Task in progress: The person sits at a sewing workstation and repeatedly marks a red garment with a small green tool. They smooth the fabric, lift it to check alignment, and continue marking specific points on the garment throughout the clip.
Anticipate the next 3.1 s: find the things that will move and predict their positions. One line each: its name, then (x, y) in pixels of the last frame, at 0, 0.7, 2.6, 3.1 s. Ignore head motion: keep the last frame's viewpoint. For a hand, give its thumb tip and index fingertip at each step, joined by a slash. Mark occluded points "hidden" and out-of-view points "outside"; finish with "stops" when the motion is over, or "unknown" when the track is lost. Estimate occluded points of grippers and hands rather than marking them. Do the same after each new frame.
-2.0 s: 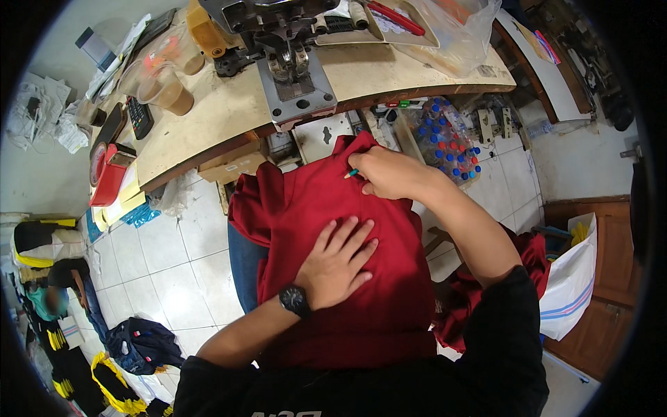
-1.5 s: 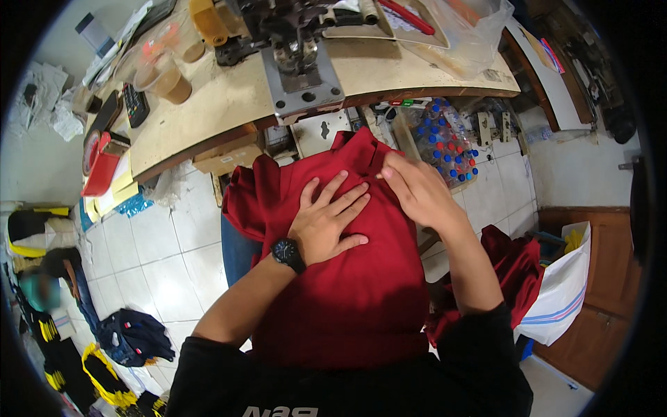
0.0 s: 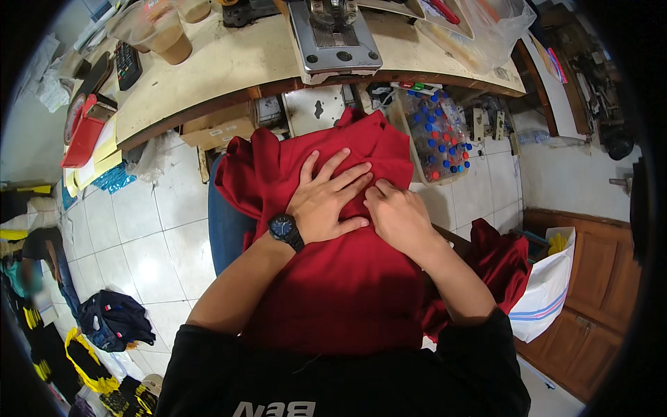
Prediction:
small green marking pencil: hidden (371, 165) (498, 306) hidden
red polo shirt: (331, 231) (336, 228) (356, 248) (356, 248)
red polo shirt: (497, 266) (497, 266) (482, 281) (599, 332)
left hand: (364, 222)/(366, 175) (363, 222)/(362, 173) (344, 202)/(343, 155) (433, 339)/(463, 290)
right hand: (372, 207)/(374, 200) (379, 170)/(375, 162) (491, 301)/(498, 305) (620, 280)/(620, 290)

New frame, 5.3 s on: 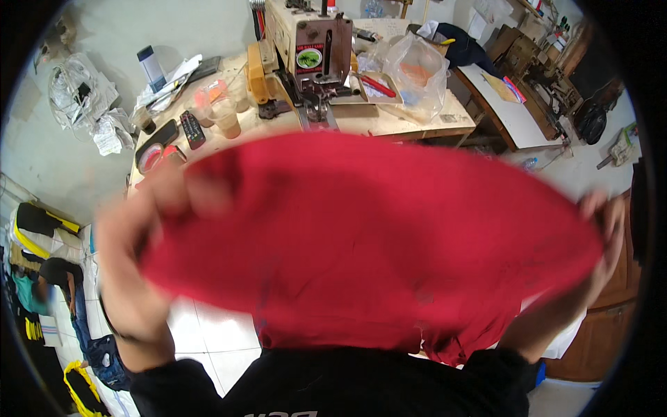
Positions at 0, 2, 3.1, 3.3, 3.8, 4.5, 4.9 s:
small green marking pencil: hidden (367, 221) hidden hidden (358, 210) (400, 221) (423, 227)
red polo shirt: (365, 240) (332, 243) (328, 246) (329, 247) (332, 242) (337, 244) (334, 228)
left hand: (211, 260)/(217, 207) (360, 256)/(357, 222) (360, 255)/(358, 223) (357, 249)/(356, 219) (359, 251)/(354, 220) (357, 250)/(349, 224) (389, 274)/(392, 257)
right hand: (589, 236)/(596, 234) (373, 223)/(370, 213) (366, 245)/(366, 236) (365, 239)/(366, 233) (366, 213)/(362, 206) (354, 215)/(359, 215) (427, 229)/(426, 226)

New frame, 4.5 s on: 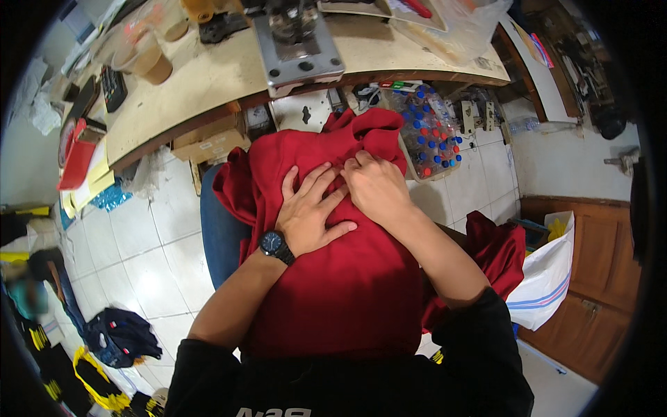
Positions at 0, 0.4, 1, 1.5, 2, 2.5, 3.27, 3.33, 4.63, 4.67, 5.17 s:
small green marking pencil: (411, 194) (436, 204) hidden hidden hidden hidden hidden hidden hidden hidden hidden
red polo shirt: (331, 240) (328, 223) (337, 230) stops
red polo shirt: (494, 253) (494, 253) (480, 272) (481, 273) (500, 290) (526, 292) (355, 259) (366, 274) hidden hidden hidden
left hand: (352, 227)/(343, 191) (392, 265)/(398, 243) (402, 277)/(399, 258) (412, 267)/(405, 245) (408, 251)/(402, 219) (405, 330)/(414, 236) (264, 243)/(276, 217) (262, 243)/(276, 217) unknown
right hand: (351, 180)/(356, 179) (442, 207)/(440, 202) (534, 277)/(530, 275) (520, 294)/(521, 296) (572, 335)/(564, 342) (568, 298)/(561, 283) (351, 278)/(369, 289) (367, 290)/(391, 301) unknown

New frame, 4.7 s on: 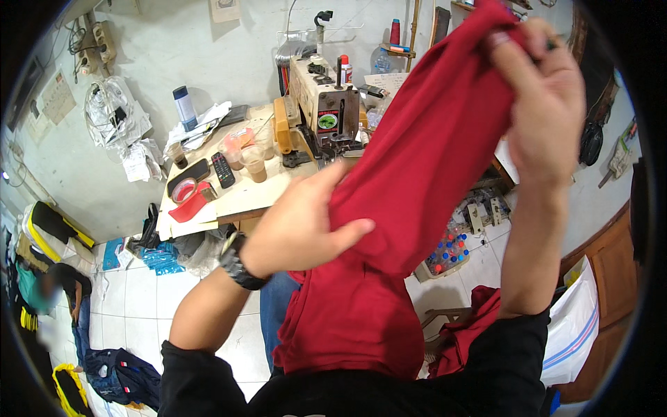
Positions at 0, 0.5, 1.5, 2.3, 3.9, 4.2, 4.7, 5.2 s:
small green marking pencil: (549, 45) hidden hidden (378, 256) (384, 271) (383, 279) (375, 281) (373, 271)
red polo shirt: (422, 156) (355, 140) (361, 299) (351, 288) (351, 298) stops
left hand: (369, 215)/(364, 148) (175, 56)/(184, 35) (362, 263)/(365, 255) (377, 329)/(379, 297) (374, 301)/(369, 268) stops
right hand: (503, 39)/(522, 49) (552, 68)/(545, 50) (391, 263)/(388, 257) (377, 256)/(376, 252) (383, 274)/(380, 267) (381, 282)/(377, 276) (381, 285)/(377, 279) (376, 282)/(382, 281)

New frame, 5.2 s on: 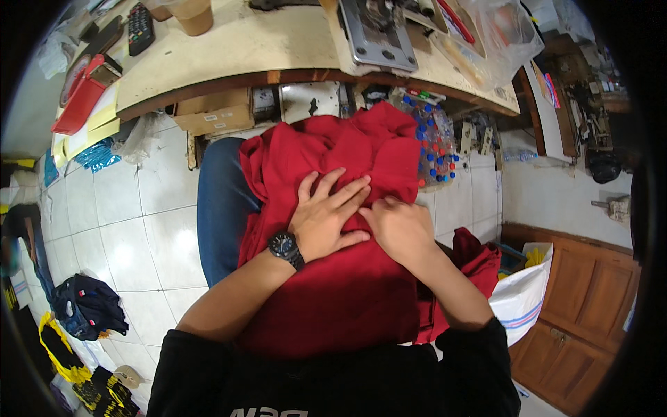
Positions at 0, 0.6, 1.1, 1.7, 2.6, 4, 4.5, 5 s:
small green marking pencil: (371, 201) (369, 182) hidden hidden (470, 304) hidden hidden hidden
red polo shirt: (333, 238) (332, 237) (327, 241) (322, 230) (314, 238) stops
red polo shirt: (474, 266) (474, 266) (474, 266) (474, 266) (449, 283) hidden hidden (572, 129)
left hand: (361, 235)/(364, 189) (363, 237)/(363, 191) (360, 234)/(356, 193) (397, 286)/(393, 268) (369, 250)/(384, 212) unknown
right hand: (370, 215)/(377, 213) (376, 191)/(374, 180) (364, 182)/(370, 181) (485, 243)/(471, 242) (469, 302)/(472, 309) unknown

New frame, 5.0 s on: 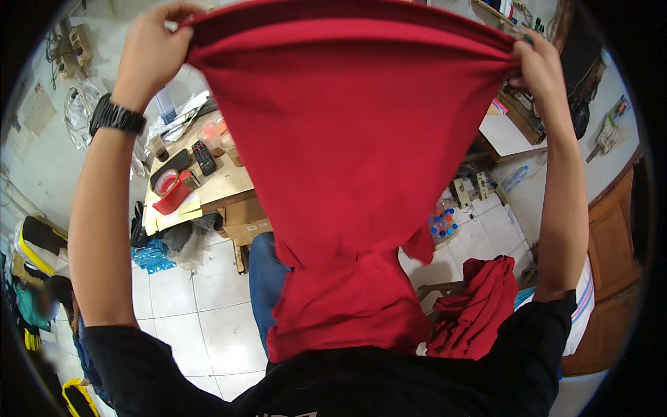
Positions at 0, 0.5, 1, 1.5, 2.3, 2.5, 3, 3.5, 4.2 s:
small green marking pencil: (526, 40) (464, 347) (426, 296) (393, 254) (376, 245) (376, 252) (381, 254) (373, 239) hidden
red polo shirt: (349, 141) (353, 271) (350, 273) (348, 254) (337, 247) (336, 249) (341, 243) (331, 237) (317, 235)
left hand: (174, 31)/(186, 15) (263, 370)/(271, 356) (340, 241)/(342, 232) (359, 221)/(360, 211) (346, 246)/(348, 239) (356, 247)/(357, 235) (366, 252)/(358, 236) (369, 262)/(349, 229) (381, 302)/(378, 268)
right hand: (523, 44)/(515, 34) (452, 356)/(465, 351) (368, 253)/(362, 240) (387, 250)/(382, 238) (372, 243)/(369, 235) (372, 249)/(367, 238) (375, 249)/(374, 239) (370, 235)/(369, 226) (366, 230)/(366, 219)

